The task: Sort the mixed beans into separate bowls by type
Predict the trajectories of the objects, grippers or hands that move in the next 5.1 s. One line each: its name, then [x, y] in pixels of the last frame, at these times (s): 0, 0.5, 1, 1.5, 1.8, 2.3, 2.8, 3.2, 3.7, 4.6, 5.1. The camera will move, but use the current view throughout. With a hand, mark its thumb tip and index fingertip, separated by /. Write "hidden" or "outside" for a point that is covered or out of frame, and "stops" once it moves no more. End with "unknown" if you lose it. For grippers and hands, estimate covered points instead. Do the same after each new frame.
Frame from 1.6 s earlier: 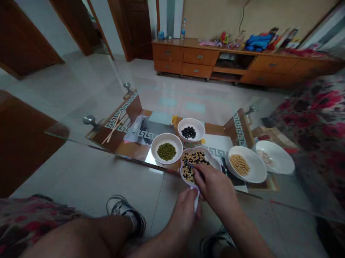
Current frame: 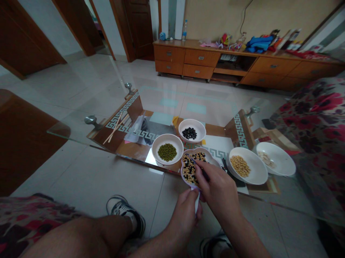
right hand: [198, 169]/[194, 162] [197, 166]/[194, 159] [198, 170]/[194, 166] [199, 171]/[194, 167] [199, 172]/[194, 168] [197, 172]/[193, 168] [197, 172]/[193, 168] [198, 172]/[193, 168] [198, 173]/[193, 169] [198, 172]/[193, 168] [200, 169]/[194, 161]

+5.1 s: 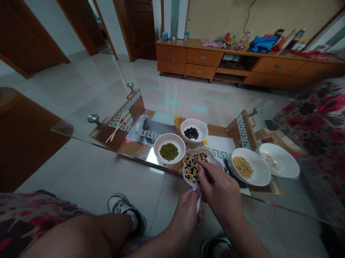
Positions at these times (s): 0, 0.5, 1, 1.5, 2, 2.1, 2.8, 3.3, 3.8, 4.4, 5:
purple tweezers: [204, 168] [204, 166] [200, 170] [200, 170] [200, 170] [200, 170] [204, 168] [187, 161] [202, 166] [200, 169] [199, 168]
right hand: [202, 170]/[196, 161] [203, 168]/[199, 161] [201, 172]/[198, 170] [199, 173]/[198, 171] [200, 172]/[197, 170] [199, 171]/[197, 171] [201, 169]/[198, 163] [190, 168]/[187, 162] [200, 167]/[198, 161] [201, 170]/[197, 167] [200, 169]/[196, 165]

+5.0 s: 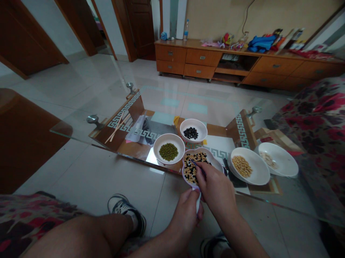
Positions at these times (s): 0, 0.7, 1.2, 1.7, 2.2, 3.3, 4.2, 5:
purple tweezers: [199, 168] [198, 167] [198, 167] [199, 168] [199, 168] [256, 162] [211, 168] [210, 168]
right hand: [199, 169]/[196, 165] [198, 168]/[195, 163] [199, 168]/[195, 163] [200, 169]/[196, 165] [200, 169]/[196, 165] [256, 163]/[259, 162] [213, 170]/[210, 169] [210, 170]/[208, 168]

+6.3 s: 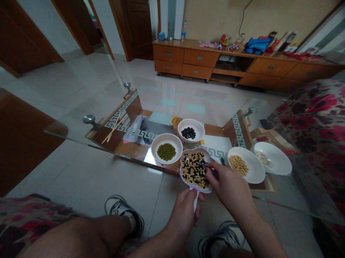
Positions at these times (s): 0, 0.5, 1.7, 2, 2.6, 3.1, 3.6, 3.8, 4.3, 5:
purple tweezers: [209, 168] [209, 166] [199, 167] [197, 166] [196, 166] [197, 165] [194, 164] [196, 163] [199, 167] [197, 166]
right hand: [209, 169]/[206, 168] [209, 168]/[205, 165] [200, 168]/[197, 165] [197, 167]/[193, 163] [196, 167]/[192, 163] [197, 167]/[193, 162] [194, 166]/[189, 158] [195, 166]/[190, 158] [199, 168]/[196, 165] [197, 167]/[193, 163]

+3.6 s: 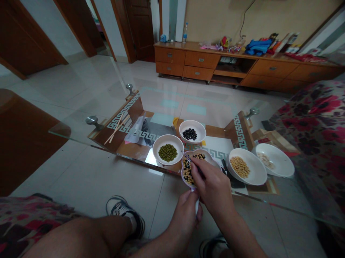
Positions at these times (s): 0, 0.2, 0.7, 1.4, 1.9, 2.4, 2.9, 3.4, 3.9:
flower-shaped handled dish of mixed beans: [199, 169] [199, 169] [199, 169] [199, 169] [200, 169] [198, 169] [200, 172] [202, 175] [202, 177]
purple tweezers: [196, 166] [197, 164] [200, 168] [198, 167] [198, 167] [202, 166] [222, 160] [228, 174] [225, 177]
left hand: [198, 187]/[202, 204] [198, 187]/[202, 203] [198, 188]/[203, 200] [198, 188]/[203, 201] [197, 188]/[204, 201] [197, 188]/[202, 201] [196, 189]/[202, 199] [198, 189]/[203, 198] [203, 189]/[210, 200]
right hand: [195, 167]/[190, 159] [196, 167]/[192, 159] [200, 170]/[197, 166] [199, 169]/[195, 164] [199, 169]/[195, 165] [200, 166]/[196, 160] [217, 159]/[214, 155] [227, 177]/[224, 171] [226, 180]/[221, 175]

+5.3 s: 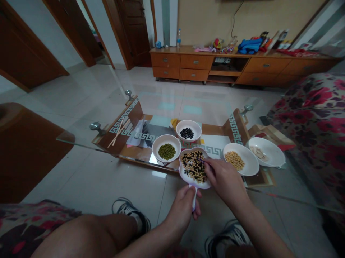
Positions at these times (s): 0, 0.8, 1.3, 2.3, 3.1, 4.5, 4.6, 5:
purple tweezers: [203, 163] [213, 168] [202, 177] [200, 178] [199, 177] [182, 156] [182, 154] [201, 162]
left hand: [196, 184]/[200, 194] [194, 183]/[201, 194] [194, 184]/[201, 194] [189, 189]/[199, 194] stops
right hand: [206, 165]/[203, 162] [213, 168]/[213, 169] [203, 179]/[202, 177] [201, 180]/[200, 179] [200, 179]/[198, 178] [185, 158]/[181, 156] [184, 157]/[181, 154] [198, 162]/[199, 161]

